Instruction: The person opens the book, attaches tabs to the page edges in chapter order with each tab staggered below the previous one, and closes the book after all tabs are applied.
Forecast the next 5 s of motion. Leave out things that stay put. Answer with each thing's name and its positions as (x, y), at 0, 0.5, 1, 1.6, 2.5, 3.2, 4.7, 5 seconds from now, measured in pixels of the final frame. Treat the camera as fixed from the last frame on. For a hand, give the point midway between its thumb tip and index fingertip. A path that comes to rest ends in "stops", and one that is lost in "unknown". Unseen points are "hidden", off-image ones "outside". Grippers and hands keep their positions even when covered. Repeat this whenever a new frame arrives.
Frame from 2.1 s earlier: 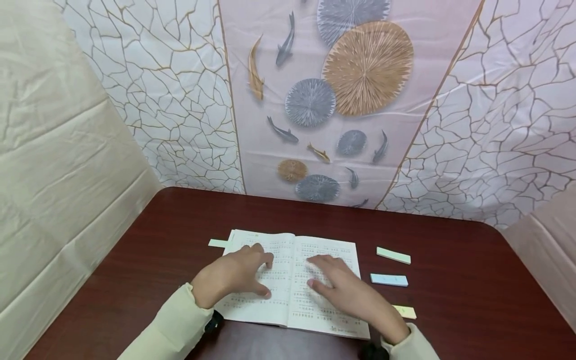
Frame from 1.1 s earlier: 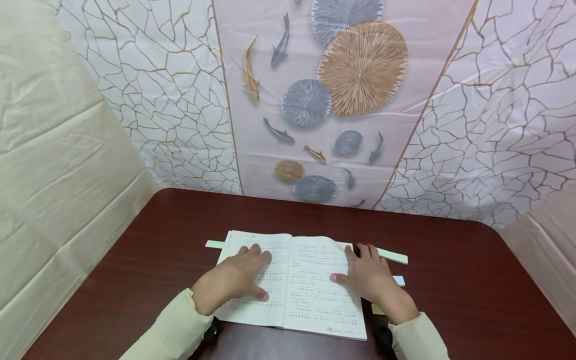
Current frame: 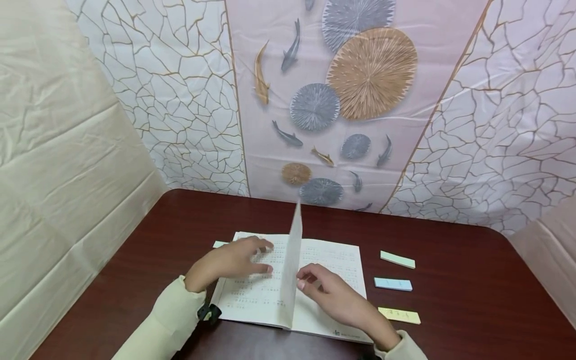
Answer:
left hand: (278, 254) (266, 219) (266, 259) (281, 279) (281, 285) stops
right hand: (302, 277) (293, 285) (290, 293) (287, 301) (337, 258) (348, 264) (349, 240) (322, 259)

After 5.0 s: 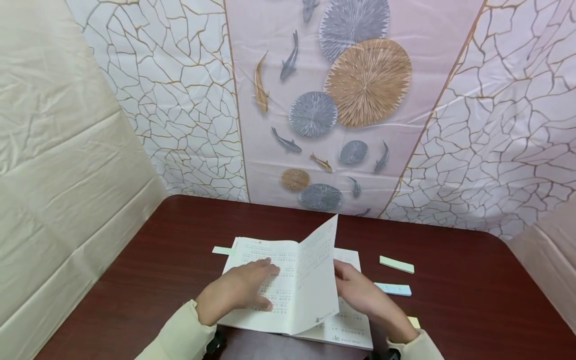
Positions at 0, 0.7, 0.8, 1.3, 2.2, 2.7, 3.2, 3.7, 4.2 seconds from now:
left hand: (280, 289) (262, 223) (262, 221) (274, 267) (280, 284) stops
right hand: (321, 264) (296, 291) (295, 294) (292, 300) (288, 308) (299, 296) (345, 266) (350, 267) (350, 270)

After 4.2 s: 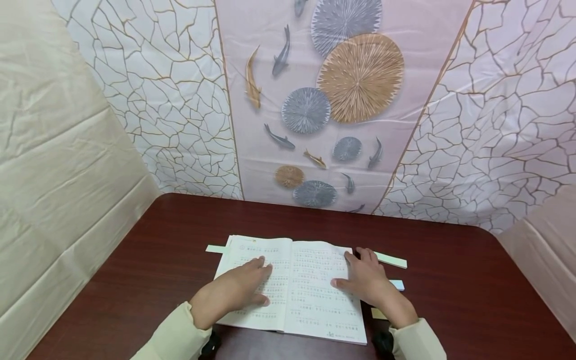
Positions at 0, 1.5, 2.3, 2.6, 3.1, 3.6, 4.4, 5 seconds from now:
left hand: (276, 283) (269, 265) (263, 245) (271, 268) (276, 282) (276, 288) (273, 293) (271, 292)
right hand: (344, 266) (291, 291) (284, 302) (285, 299) (286, 301) (316, 271) (343, 265) (345, 260)

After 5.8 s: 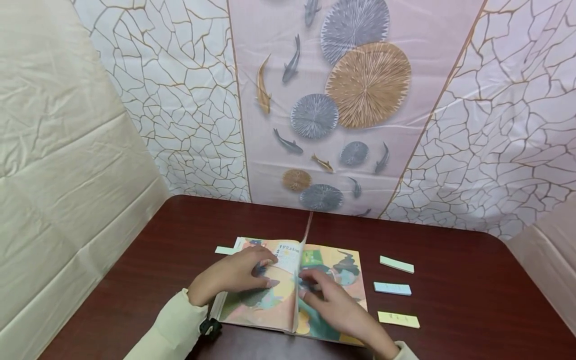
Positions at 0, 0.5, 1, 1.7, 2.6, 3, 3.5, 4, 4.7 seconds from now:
left hand: (281, 270) (266, 217) (276, 266) (287, 287) (287, 288) (287, 287) (287, 287) (287, 287) (261, 225)
right hand: (305, 277) (293, 298) (291, 304) (302, 293) (346, 271) (345, 271) (356, 240) (332, 253) (290, 300)

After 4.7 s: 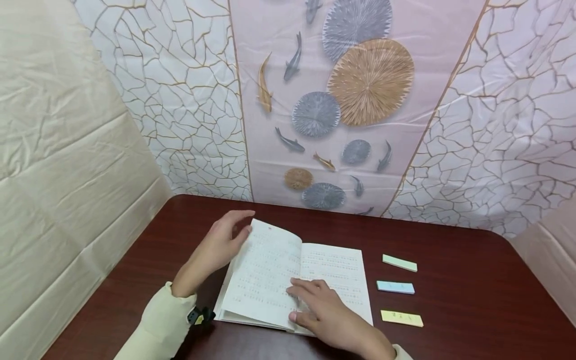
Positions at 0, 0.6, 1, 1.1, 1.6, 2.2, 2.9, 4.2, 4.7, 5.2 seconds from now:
left hand: (263, 224) (285, 279) (285, 281) (285, 282) (285, 280) (285, 281) (301, 289) (333, 311) (330, 270) (284, 230)
right hand: (292, 299) (307, 286) (345, 258) (351, 258) (355, 267) (354, 268) (354, 267) (356, 250) (350, 235) (304, 266)

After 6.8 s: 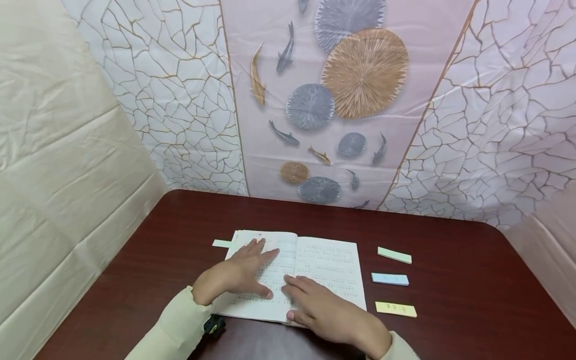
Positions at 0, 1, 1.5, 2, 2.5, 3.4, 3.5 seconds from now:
left hand: (283, 270) (283, 273) (290, 258) (279, 250) (249, 259) (291, 277) (292, 278)
right hand: (290, 296) (346, 264) (331, 233) (286, 274) (285, 294) (291, 294) (297, 291)

